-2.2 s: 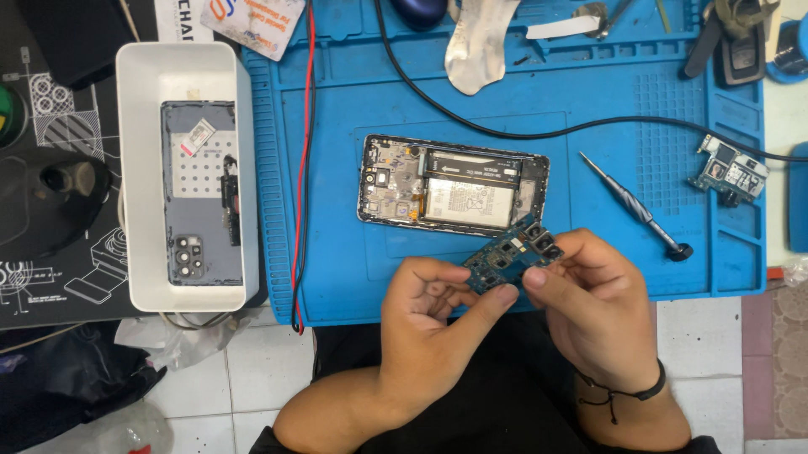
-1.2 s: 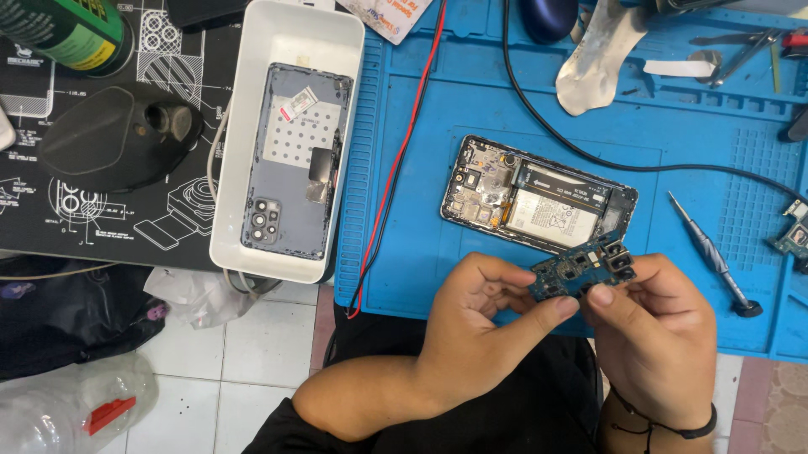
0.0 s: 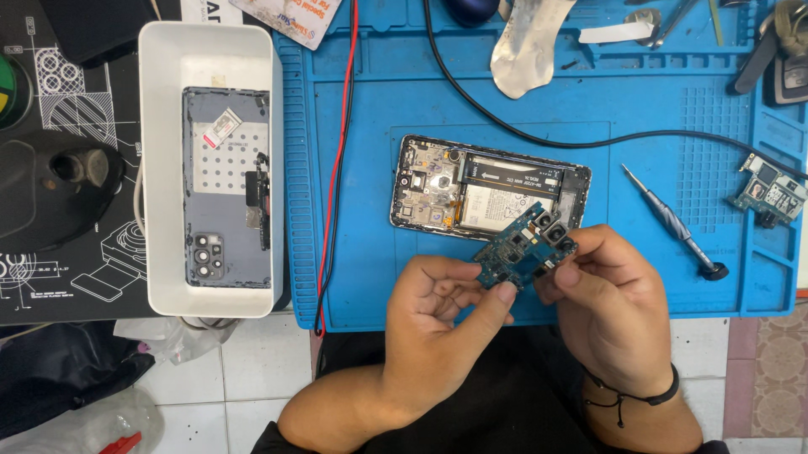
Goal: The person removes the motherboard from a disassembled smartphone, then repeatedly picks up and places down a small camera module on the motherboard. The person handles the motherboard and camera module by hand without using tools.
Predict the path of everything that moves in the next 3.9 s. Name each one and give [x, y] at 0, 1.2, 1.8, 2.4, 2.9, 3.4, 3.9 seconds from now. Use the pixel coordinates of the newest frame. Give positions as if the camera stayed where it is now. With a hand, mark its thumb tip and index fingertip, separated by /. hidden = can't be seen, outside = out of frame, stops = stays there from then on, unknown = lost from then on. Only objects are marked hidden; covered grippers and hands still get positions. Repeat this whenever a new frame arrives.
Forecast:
blue smartphone motherboard with cameras: [524, 247] [596, 335] [581, 327] [603, 344] [553, 261] [537, 231] [515, 238]
left hand: [506, 297]/[479, 270] [542, 339]/[543, 343] [518, 331]/[522, 333] [552, 357]/[556, 359] [521, 294]/[510, 281] [517, 270]/[511, 250] [499, 278]/[496, 256]
right hand: [572, 267]/[559, 255] [632, 311]/[608, 296] [651, 306]/[602, 295] [671, 317]/[615, 306] [757, 220]/[703, 210] [251, 58]/[249, 36] [248, 87]/[246, 87]

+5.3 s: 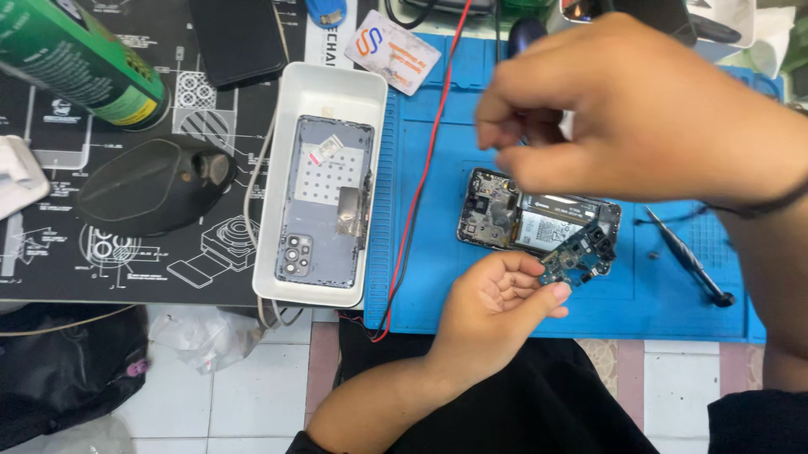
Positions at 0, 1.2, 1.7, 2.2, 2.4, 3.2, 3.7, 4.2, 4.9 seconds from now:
blue smartphone motherboard with cameras: [577, 257] [590, 256] [590, 263] [595, 285] [596, 290] [599, 295] [596, 298] [598, 296] [673, 274]
left hand: [558, 291]/[545, 271] [577, 294]/[559, 272] [585, 302]/[558, 265] [585, 297]/[565, 256] [591, 298]/[577, 261] [598, 304]/[579, 275] [597, 308]/[580, 282] [597, 314]/[577, 279] [561, 320]/[532, 266]
right hand: [526, 165]/[519, 145] [639, 263]/[661, 233] [622, 274]/[629, 242] [616, 295]/[623, 259] [616, 300]/[625, 263] [618, 308]/[635, 271] [618, 310]/[633, 274] [620, 309]/[635, 275] [704, 291]/[728, 268]

